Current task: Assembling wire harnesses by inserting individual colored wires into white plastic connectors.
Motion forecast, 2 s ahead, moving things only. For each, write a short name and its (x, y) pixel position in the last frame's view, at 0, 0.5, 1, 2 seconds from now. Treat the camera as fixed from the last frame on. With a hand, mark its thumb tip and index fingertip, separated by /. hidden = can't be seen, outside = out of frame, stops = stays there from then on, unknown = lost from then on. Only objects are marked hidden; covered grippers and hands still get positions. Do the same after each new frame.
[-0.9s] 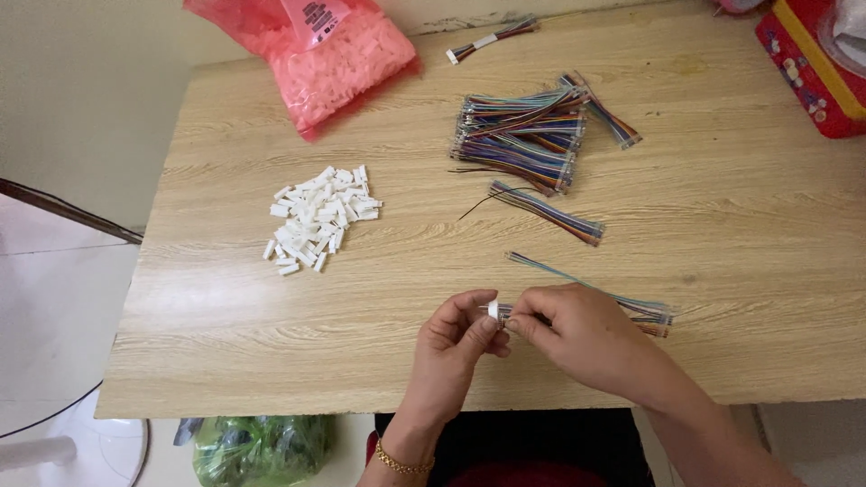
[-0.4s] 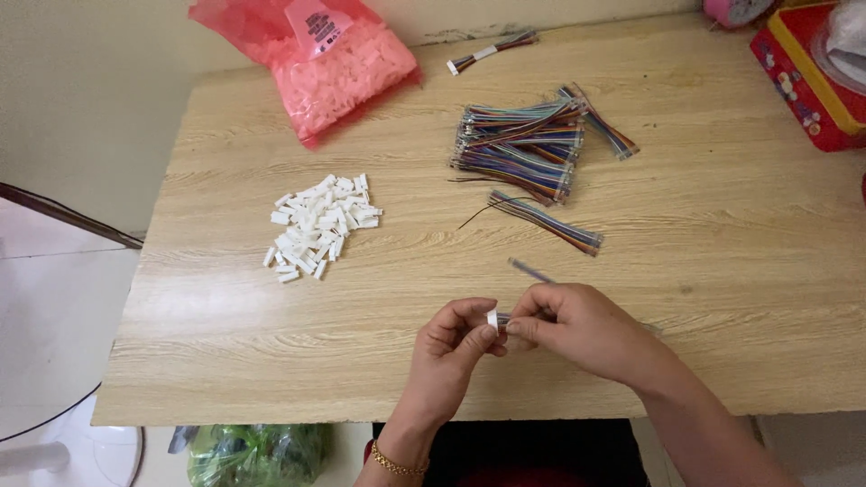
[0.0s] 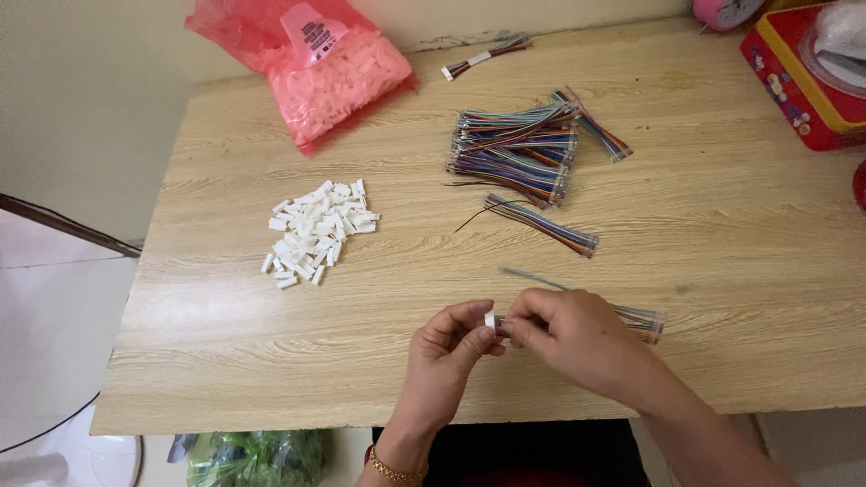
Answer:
left hand: (487, 329)/(491, 307) (486, 324)/(491, 303) (489, 336)/(494, 315) (441, 324)/(443, 303)
right hand: (502, 325)/(511, 325) (511, 330)/(513, 328) (507, 343)/(515, 344) (561, 289)/(556, 270)

